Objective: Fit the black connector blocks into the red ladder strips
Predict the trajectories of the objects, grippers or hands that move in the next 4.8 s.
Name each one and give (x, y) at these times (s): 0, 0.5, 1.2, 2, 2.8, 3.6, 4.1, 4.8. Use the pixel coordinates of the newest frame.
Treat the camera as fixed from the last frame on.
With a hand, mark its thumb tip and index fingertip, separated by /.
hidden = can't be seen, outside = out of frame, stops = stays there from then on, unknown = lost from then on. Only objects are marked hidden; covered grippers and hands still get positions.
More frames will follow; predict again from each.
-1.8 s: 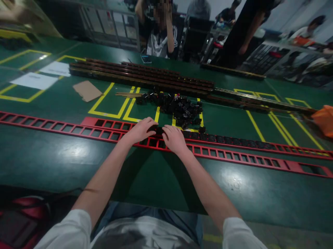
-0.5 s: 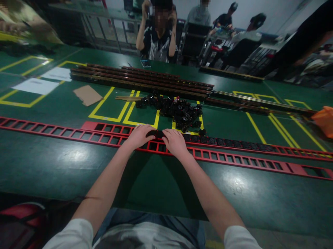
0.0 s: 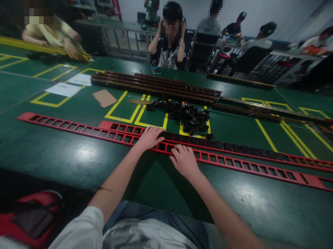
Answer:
empty red ladder strip: (163, 147) (156, 148) (155, 151) (165, 154) stops
left hand: (163, 137)/(165, 130) (163, 140)/(161, 128) (164, 143)/(162, 130) (162, 136)/(164, 132) (169, 139)/(170, 134) (168, 138)/(170, 133) (170, 138)/(171, 133) (167, 137)/(173, 126)
right hand: (172, 154)/(172, 150) (175, 156)/(173, 156) (177, 158)/(176, 159) (169, 138)/(169, 132) (174, 139)/(175, 135) (171, 140)/(173, 133) (183, 135)/(185, 134) (176, 139)/(171, 129)

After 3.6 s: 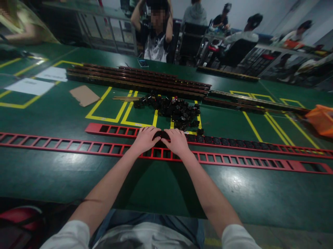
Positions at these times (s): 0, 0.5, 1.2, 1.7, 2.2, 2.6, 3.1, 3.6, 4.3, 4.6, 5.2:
black connector block: (137, 104) (137, 104) (137, 104) (137, 104) (137, 104) (137, 104) (140, 104) (141, 112) (140, 126) (140, 124) (146, 129)
left hand: (158, 136)/(160, 130) (160, 136)/(161, 131) (157, 135)/(163, 123) (161, 137)/(163, 129) (157, 135)/(162, 126) (157, 136)/(162, 130) (143, 109)/(141, 104) (141, 116)/(141, 110) (146, 125)/(147, 124) (145, 126)/(143, 119) (150, 133)/(150, 125)
right hand: (162, 138)/(163, 130) (173, 132)/(175, 130) (166, 136)/(160, 127) (166, 136)/(161, 130) (166, 136)/(163, 132) (167, 135)/(161, 128) (176, 132)/(174, 128) (174, 132)/(172, 127) (173, 132)/(171, 127) stops

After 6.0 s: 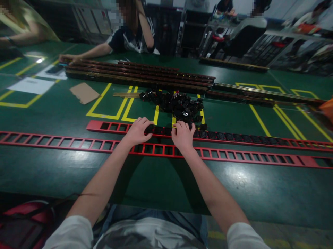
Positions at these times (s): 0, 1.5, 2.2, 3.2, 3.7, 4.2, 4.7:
left hand: (151, 133)/(154, 125) (151, 131)/(154, 128) (152, 133)/(154, 128) (148, 131)/(149, 127) (150, 131)/(151, 127) (152, 120)/(151, 119) (143, 104)/(145, 98)
right hand: (175, 128)/(172, 127) (175, 128)/(172, 128) (174, 127)/(172, 128) (173, 128)/(170, 130) (162, 136)/(157, 129) stops

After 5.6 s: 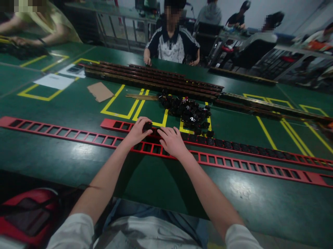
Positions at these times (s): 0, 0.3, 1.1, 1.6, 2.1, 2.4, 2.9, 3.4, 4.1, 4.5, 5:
left hand: (151, 129)/(151, 122) (150, 131)/(153, 124) (151, 129)/(150, 122) (146, 133)/(152, 127) (148, 134)/(156, 128) (153, 135)/(155, 128) (149, 132)/(155, 124) (148, 133)/(157, 122) (149, 133)/(156, 125) stops

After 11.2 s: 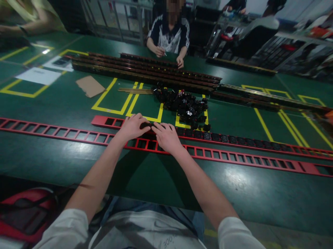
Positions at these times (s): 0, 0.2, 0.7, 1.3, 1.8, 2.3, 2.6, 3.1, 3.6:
black connector block: hidden (165, 103) (167, 104) (127, 119) (128, 117) (132, 122) (133, 124) stops
left hand: (149, 127)/(148, 124) (159, 114)/(159, 110) (168, 110)/(165, 106) (131, 122)/(132, 113) (133, 122)/(129, 111) (137, 127)/(134, 118) (137, 128)/(138, 120) (138, 128)/(140, 121) (139, 128)/(140, 121)

